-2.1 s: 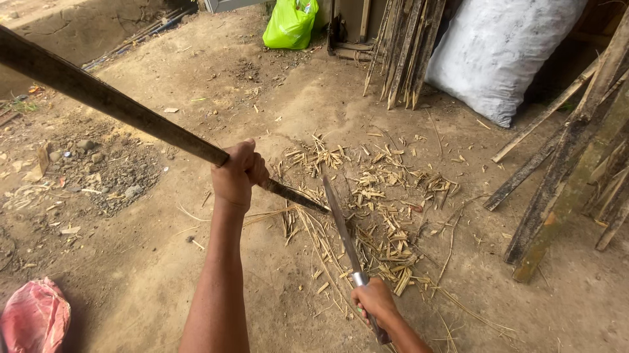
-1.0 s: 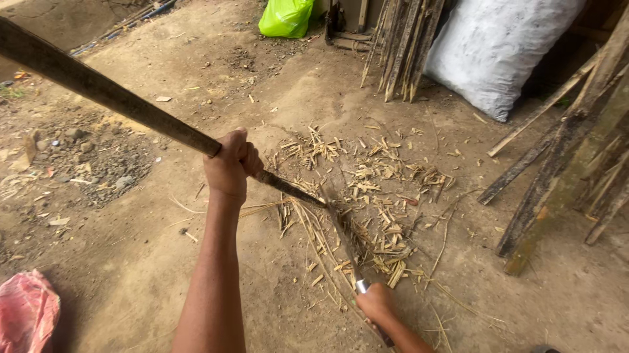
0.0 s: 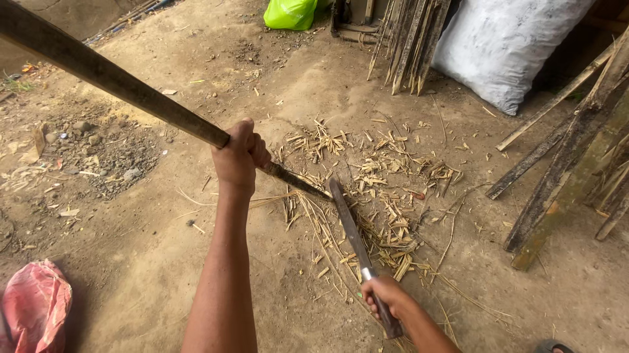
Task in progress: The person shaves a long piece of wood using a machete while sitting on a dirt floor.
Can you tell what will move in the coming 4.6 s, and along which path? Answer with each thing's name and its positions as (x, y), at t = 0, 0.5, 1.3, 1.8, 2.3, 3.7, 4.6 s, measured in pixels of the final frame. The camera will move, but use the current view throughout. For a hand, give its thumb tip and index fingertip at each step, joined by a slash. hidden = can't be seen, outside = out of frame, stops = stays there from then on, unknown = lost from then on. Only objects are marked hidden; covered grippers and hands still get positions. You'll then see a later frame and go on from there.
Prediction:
long bamboo slat with pointed tip: (208, 133) (207, 139) (202, 140) (201, 150) (214, 136) (184, 149) (156, 146)
machete: (360, 251) (372, 251) (374, 267) (364, 266) (384, 204) (359, 276) (364, 281)
left hand: (248, 120)/(240, 148) (245, 125)/(239, 152) (237, 126)/(232, 152) (215, 131)/(234, 151) (223, 125)/(242, 144) (218, 141)/(211, 167) (201, 138)/(190, 165)
right hand: (367, 297)/(368, 295) (368, 283)/(373, 282) (370, 292)/(375, 295) (372, 315)/(375, 320) (361, 268)/(367, 270) (372, 326)/(375, 327) (371, 328)/(374, 330)

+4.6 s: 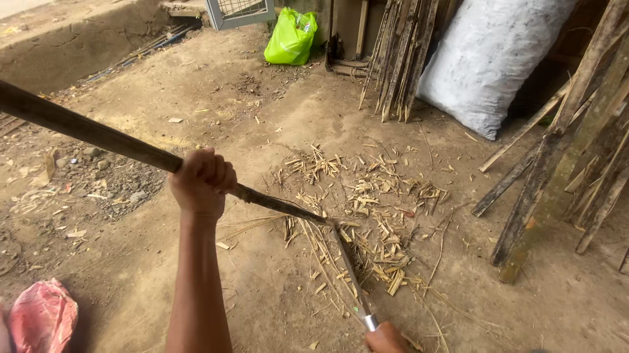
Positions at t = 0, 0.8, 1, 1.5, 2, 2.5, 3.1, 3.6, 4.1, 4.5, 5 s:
long bamboo slat with pointed tip: (167, 162) (201, 157) (222, 153) (231, 139) (226, 151) (214, 160) (216, 163) (212, 165) (212, 165) (209, 165) (197, 167)
machete: (358, 292) (379, 287) (381, 275) (345, 288) (354, 277) (355, 284) (353, 277) (388, 229) (377, 241) (357, 281) (353, 287)
left hand: (206, 155)/(196, 179) (238, 159)/(221, 184) (263, 166)/(238, 184) (257, 132)/(251, 152) (252, 145)/(260, 163) (238, 148)/(246, 165) (237, 152)/(247, 168) (229, 155)/(244, 172) (229, 152)/(244, 170) (226, 156)/(239, 174) (212, 155)/(229, 172)
right hand: (366, 338)/(368, 340) (394, 335)/(397, 334) (381, 326)/(384, 329) (343, 341)/(348, 341) (354, 326)/(360, 325) (361, 329)/(365, 329) (359, 322)/(362, 324) (359, 287)/(364, 292) (366, 296)/(369, 298) (361, 329)/(364, 335) (359, 336)/(362, 342)

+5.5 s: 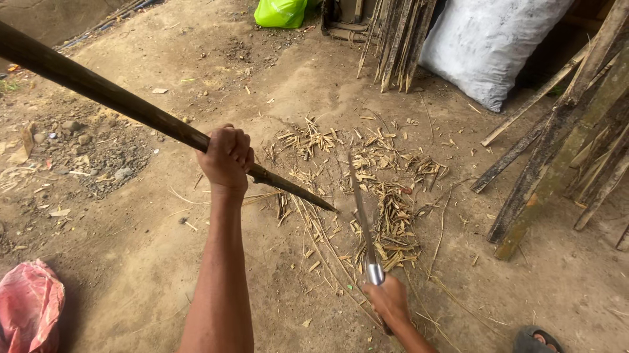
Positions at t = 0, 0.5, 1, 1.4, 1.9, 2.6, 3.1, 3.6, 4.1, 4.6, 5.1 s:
long bamboo slat with pointed tip: (193, 137) (189, 141) (182, 136) (202, 125) (214, 129) (210, 132) (227, 126) (212, 132) (215, 125) (213, 122) (209, 126)
machete: (369, 240) (355, 261) (352, 259) (362, 233) (357, 257) (362, 256) (393, 217) (370, 268) (365, 262) (366, 252) (367, 265)
left hand: (227, 127)/(224, 153) (223, 127)/(220, 154) (212, 123)/(216, 147) (245, 132)/(231, 147) (251, 130)/(242, 150) (244, 127)/(242, 150) (262, 119)/(256, 145) (242, 125)/(247, 143) (244, 101)/(251, 107) (233, 110)/(239, 113) (232, 115)/(234, 119)
right hand: (367, 288)/(371, 290) (362, 305)/(365, 307) (357, 302)/(360, 303) (363, 282)/(365, 282) (362, 299)/(367, 297) (364, 298)/(371, 304) (376, 271)/(381, 275) (375, 316)/(380, 317) (370, 310)/(375, 313) (371, 297)/(374, 298) (374, 307)/(377, 307)

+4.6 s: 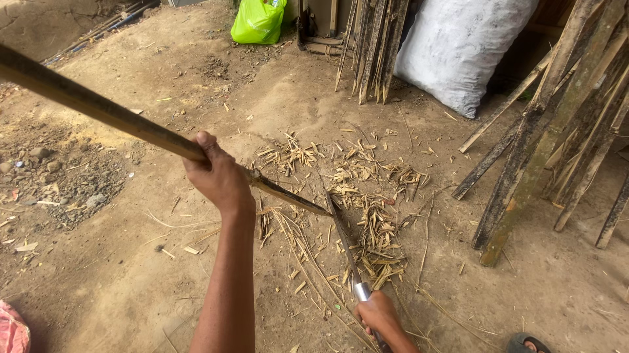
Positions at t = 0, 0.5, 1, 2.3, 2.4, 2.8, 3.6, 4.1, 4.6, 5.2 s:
long bamboo slat with pointed tip: (185, 148) (182, 152) (179, 153) (245, 125) (259, 117) (391, 121) (409, 60) outside outside outside
machete: (353, 265) (355, 278) (354, 278) (371, 244) (393, 268) stops
left hand: (204, 135)/(212, 137) (205, 140)/(207, 143) (201, 136)/(204, 142) (277, 133)/(280, 138) (294, 132)/(296, 133) (423, 152)/(421, 164) outside outside outside outside
right hand: (359, 312)/(362, 313) (362, 322)/(366, 322) (364, 320)/(367, 323) (383, 249)/(389, 245) (379, 225)/(383, 220) (451, 117)/(418, 106) (429, 119)/(430, 96) outside outside outside

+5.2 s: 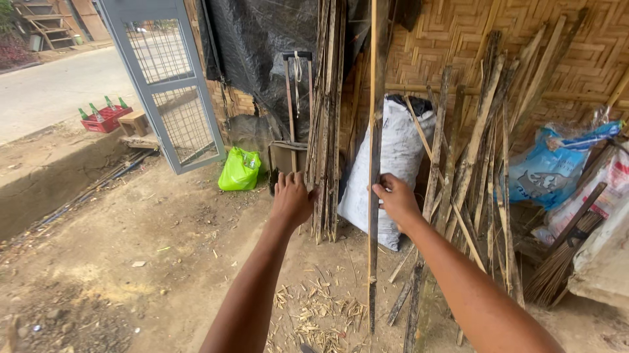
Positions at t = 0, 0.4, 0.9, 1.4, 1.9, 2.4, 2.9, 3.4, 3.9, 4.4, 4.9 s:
long bamboo slat with pointed tip: (375, 157) (349, 146) (334, 146) (323, 125) (328, 105) (326, 102) (331, 126) (318, 141) stops
left hand: (318, 189)/(299, 171) (326, 168)/(304, 154) (329, 149)/(320, 143) (326, 110)/(323, 109) (325, 116)/(323, 114) (284, 135)/(285, 128) (287, 141)/(289, 140) (300, 133)/(293, 127) (314, 127)/(302, 119) (312, 144)/(299, 133) (323, 189)/(307, 173)
right hand: (374, 186)/(372, 185) (357, 164)/(358, 164) (343, 151)/(342, 150) (329, 137)/(331, 132) (320, 91)/(321, 94) (317, 104)/(316, 106) (318, 129)/(321, 129) (329, 131)/(334, 130) (347, 124)/(351, 120) (357, 137)/(362, 129) (387, 177)/(393, 167)

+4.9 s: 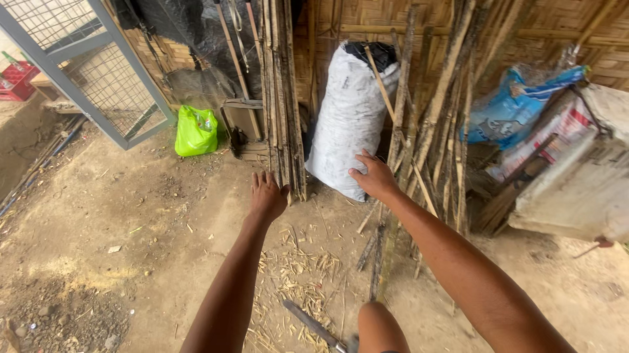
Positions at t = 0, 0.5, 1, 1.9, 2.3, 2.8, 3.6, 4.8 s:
thin weathered bamboo slat: hidden hidden (427, 174) (427, 174) (427, 174) (427, 174) (425, 158) (429, 139)
left hand: (288, 186)/(269, 169) (394, 230)/(373, 212) (480, 242)/(455, 221) (493, 162)/(469, 155) (475, 143)/(455, 140) (460, 148)/(442, 146) (450, 175)/(435, 166) (419, 158)/(407, 157)
right hand: (351, 172)/(357, 156) (467, 238)/(468, 216) (568, 257)/(566, 234) (536, 161)/(534, 150) (497, 141)/(493, 132) (462, 139)/(459, 137) (465, 141)/(460, 142) (457, 124)/(456, 116)

